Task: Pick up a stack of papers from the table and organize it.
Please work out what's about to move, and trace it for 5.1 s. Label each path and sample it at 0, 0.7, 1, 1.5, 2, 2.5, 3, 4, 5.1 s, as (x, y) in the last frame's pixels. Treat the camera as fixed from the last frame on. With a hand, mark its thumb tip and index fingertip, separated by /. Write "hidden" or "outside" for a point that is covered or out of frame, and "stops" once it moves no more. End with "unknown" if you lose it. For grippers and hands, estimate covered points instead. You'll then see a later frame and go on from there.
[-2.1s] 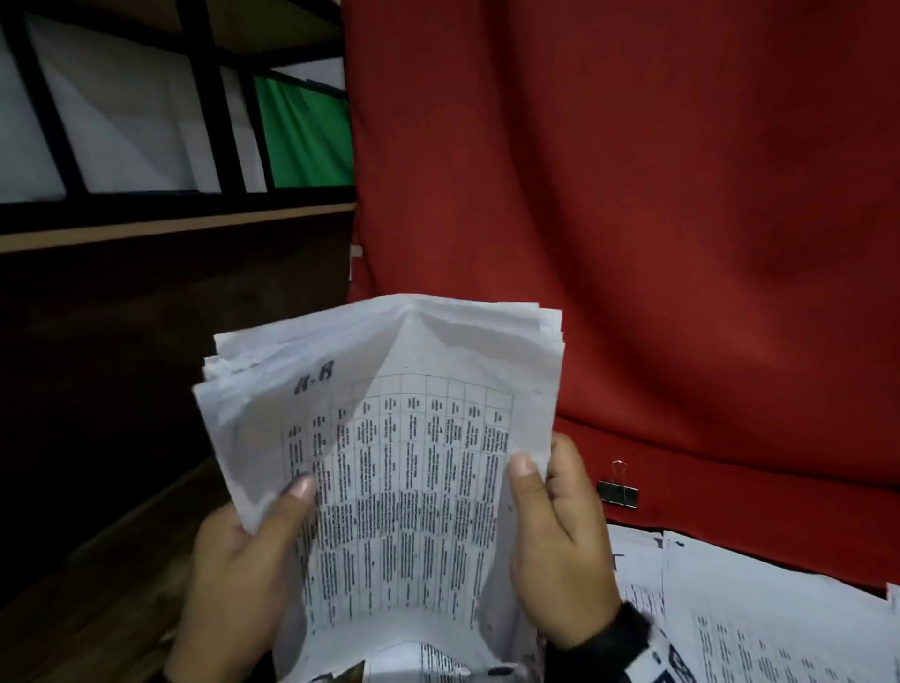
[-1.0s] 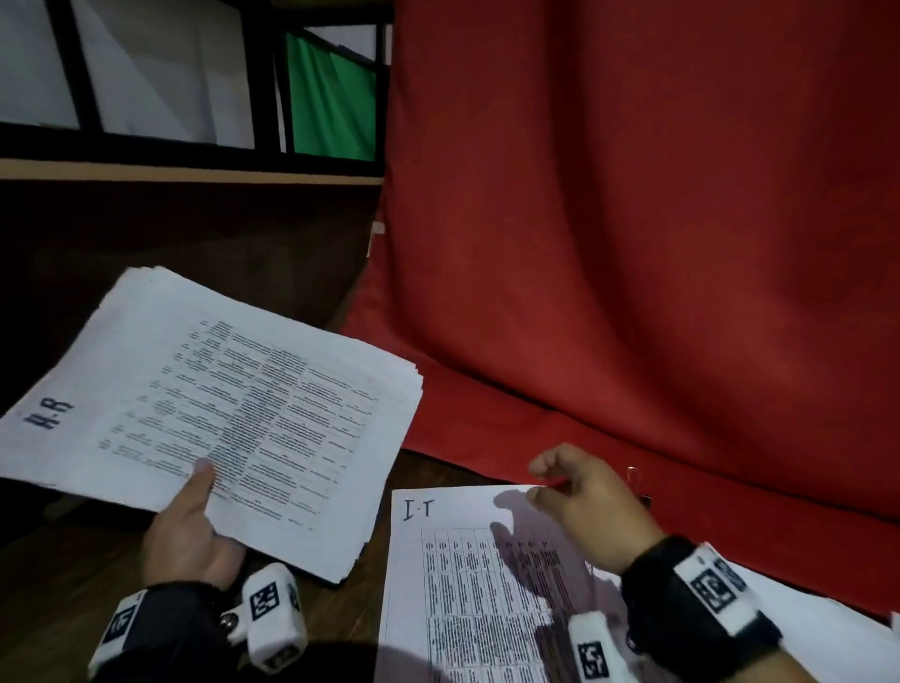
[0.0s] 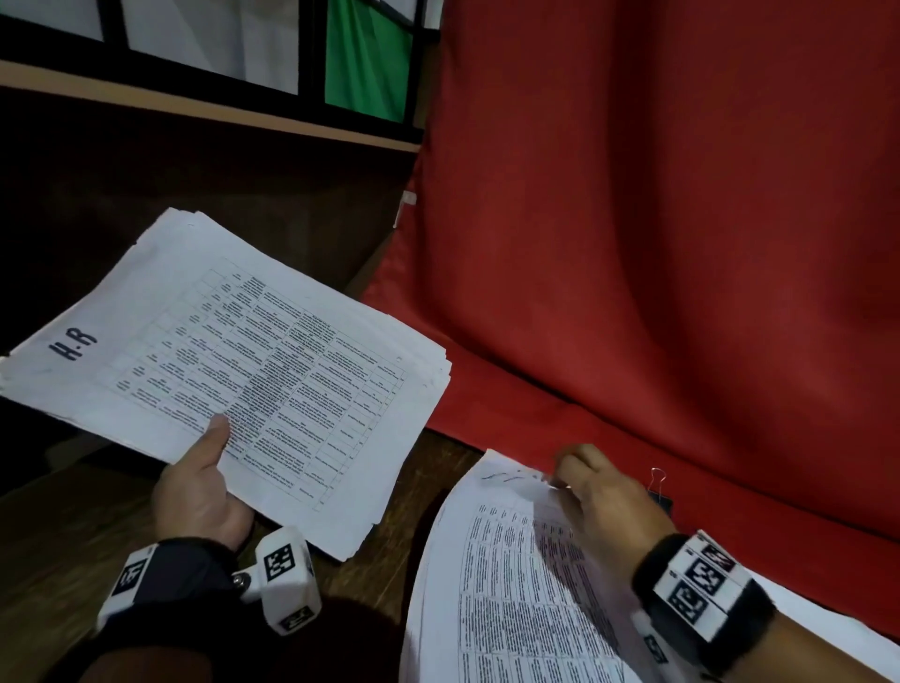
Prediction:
thick stack of printed papers: (253, 377) (263, 378) (267, 378) (260, 378) (269, 377) (269, 380) (289, 394) (414, 425) (495, 471)
bunch of printed sheets marked I.T: (513, 591) (533, 608) (538, 614) (533, 609) (596, 645) (587, 636) (583, 590) (626, 475) (546, 461)
left hand: (224, 420)/(236, 399) (237, 423)/(243, 399) (239, 424)/(245, 398) (238, 415)/(244, 396) (233, 423)/(242, 408) (237, 421)/(247, 409) (257, 424)/(261, 407) (474, 500)/(455, 433) (418, 472)/(444, 443)
right hand: (554, 492)/(555, 496) (546, 527)/(531, 514) (530, 548)/(527, 480) (516, 541)/(520, 489) (604, 535)/(582, 501) (591, 512)/(584, 494) (584, 446)/(584, 446) (617, 273)/(647, 267) (611, 420)/(600, 394)

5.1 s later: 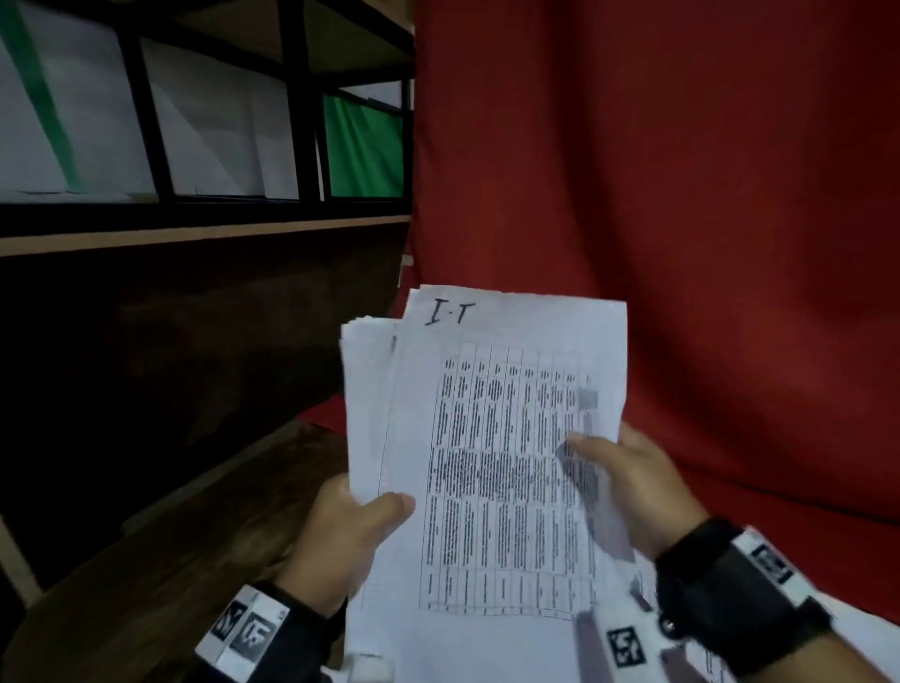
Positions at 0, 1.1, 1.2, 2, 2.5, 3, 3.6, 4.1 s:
thick stack of printed papers: (471, 493) (449, 463) (447, 468) hidden hidden hidden hidden hidden
left hand: (408, 501)/(426, 473) (397, 502)/(400, 492) (391, 507)/(394, 506) unknown
right hand: (567, 438)/(554, 416) (530, 480)/(510, 449) (535, 490)/(510, 450) unknown

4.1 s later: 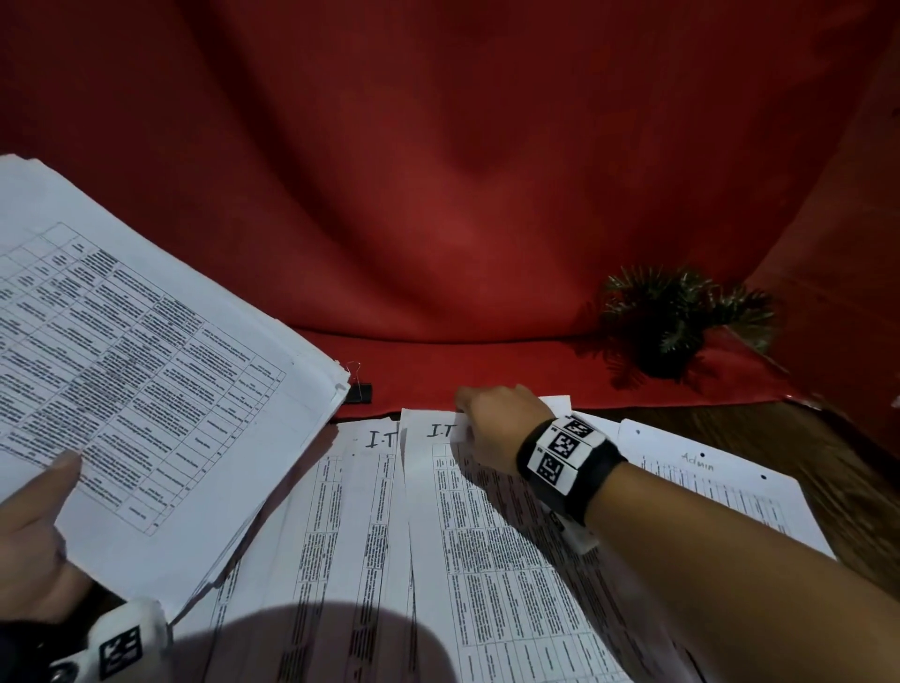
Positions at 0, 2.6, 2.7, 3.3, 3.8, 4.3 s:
thick stack of printed papers: hidden (190, 398) (218, 402) (271, 388) (150, 358) (216, 387)
bunch of printed sheets marked I.T: hidden (666, 490) (663, 429) (429, 363) (310, 355) (255, 365)

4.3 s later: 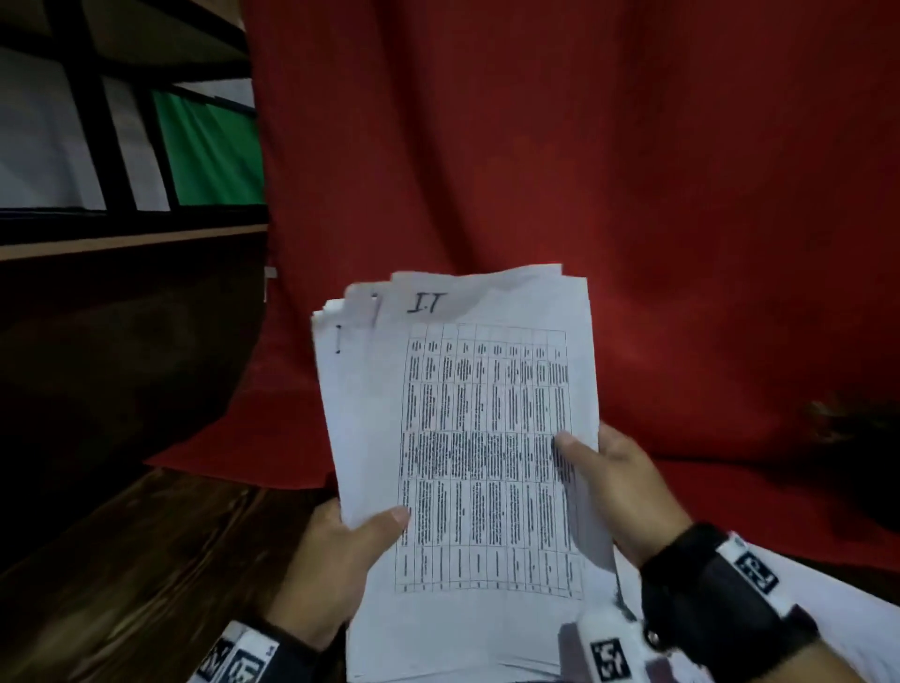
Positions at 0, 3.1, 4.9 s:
thick stack of printed papers: (457, 479) (298, 478) hidden
left hand: (407, 510)/(409, 488) (283, 533)/(302, 514) unknown
right hand: (555, 432)/(538, 415) (635, 509)/(661, 511) (816, 611)/(833, 625)

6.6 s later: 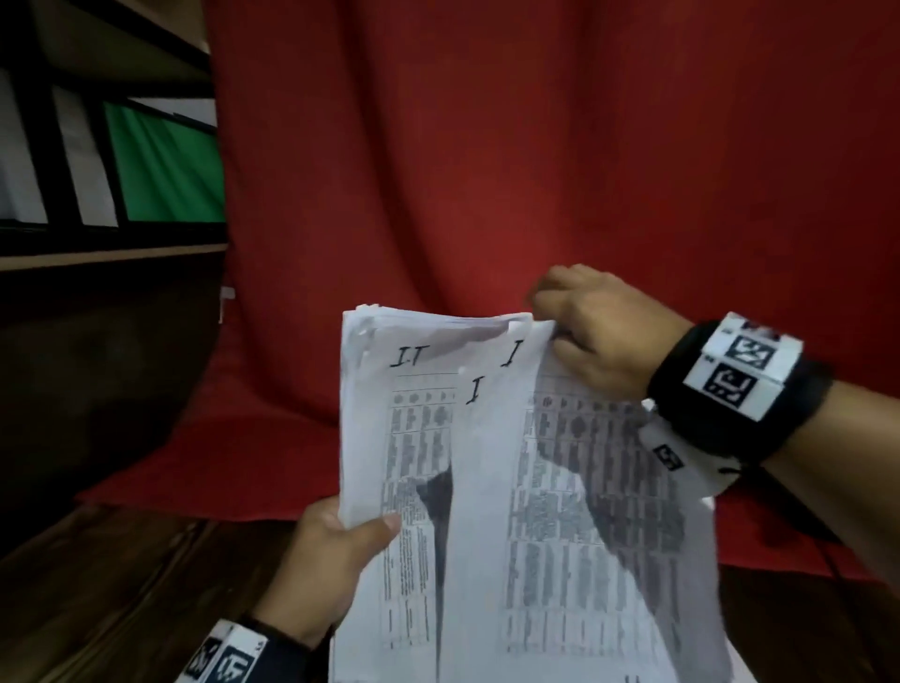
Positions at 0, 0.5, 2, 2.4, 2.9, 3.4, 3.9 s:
thick stack of printed papers: (408, 493) (442, 519) (404, 470) (402, 471) (302, 484) (222, 505) (225, 506)
bunch of printed sheets marked I.T: (584, 514) (535, 519) hidden hidden hidden hidden hidden
left hand: (407, 517)/(407, 502) (456, 552)/(447, 509) (349, 460)/(345, 440) (355, 495)/(352, 466) (263, 517)/(266, 504) (203, 571)/(222, 542) (218, 563)/(225, 569)
right hand: (557, 334)/(547, 351) (530, 346)/(518, 336) (473, 428)/(472, 436) (474, 480)/(469, 469) (513, 516)/(521, 497) (576, 642)/(582, 616) (536, 596)/(533, 597)

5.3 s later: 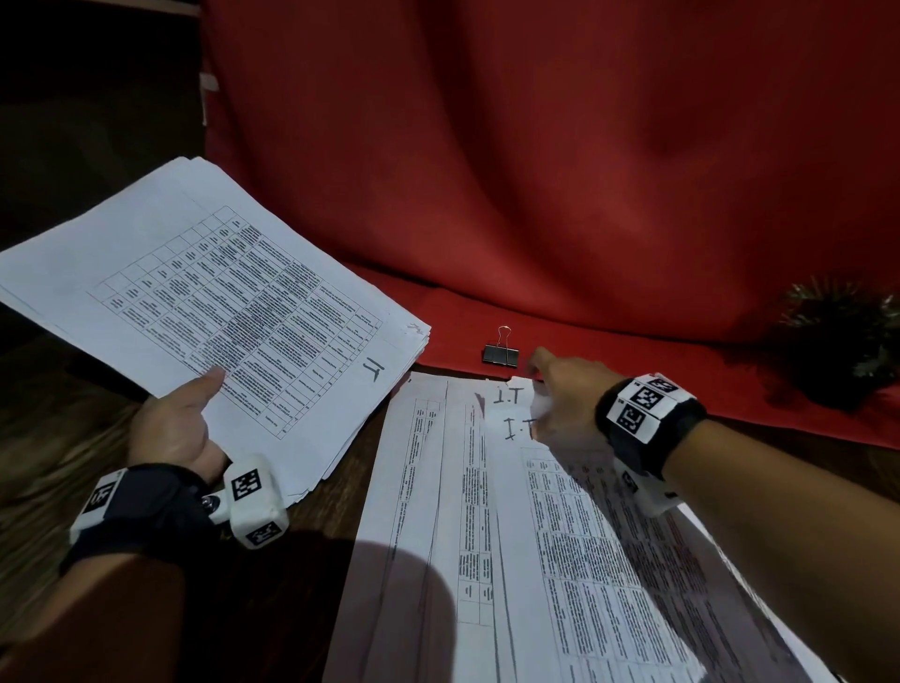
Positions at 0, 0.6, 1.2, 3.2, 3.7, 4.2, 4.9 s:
thick stack of printed papers: (232, 321) (239, 319) (235, 320) (277, 378) (251, 342) (195, 309) (262, 329)
bunch of printed sheets marked I.T: (598, 549) (639, 564) (590, 546) (534, 525) (418, 425) (351, 343) (273, 335)
left hand: (226, 368)/(240, 359) (226, 390)/(254, 361) (230, 368)/(259, 352) (232, 387)/(224, 394) (214, 348)/(216, 323) (252, 357)/(258, 323) (186, 358)/(179, 318)
right hand: (535, 427)/(532, 378) (605, 442)/(611, 444) (533, 430)/(509, 402) (543, 435)/(552, 425) (417, 301)/(437, 297) (351, 152)/(360, 137) (331, 86)/(397, 29)

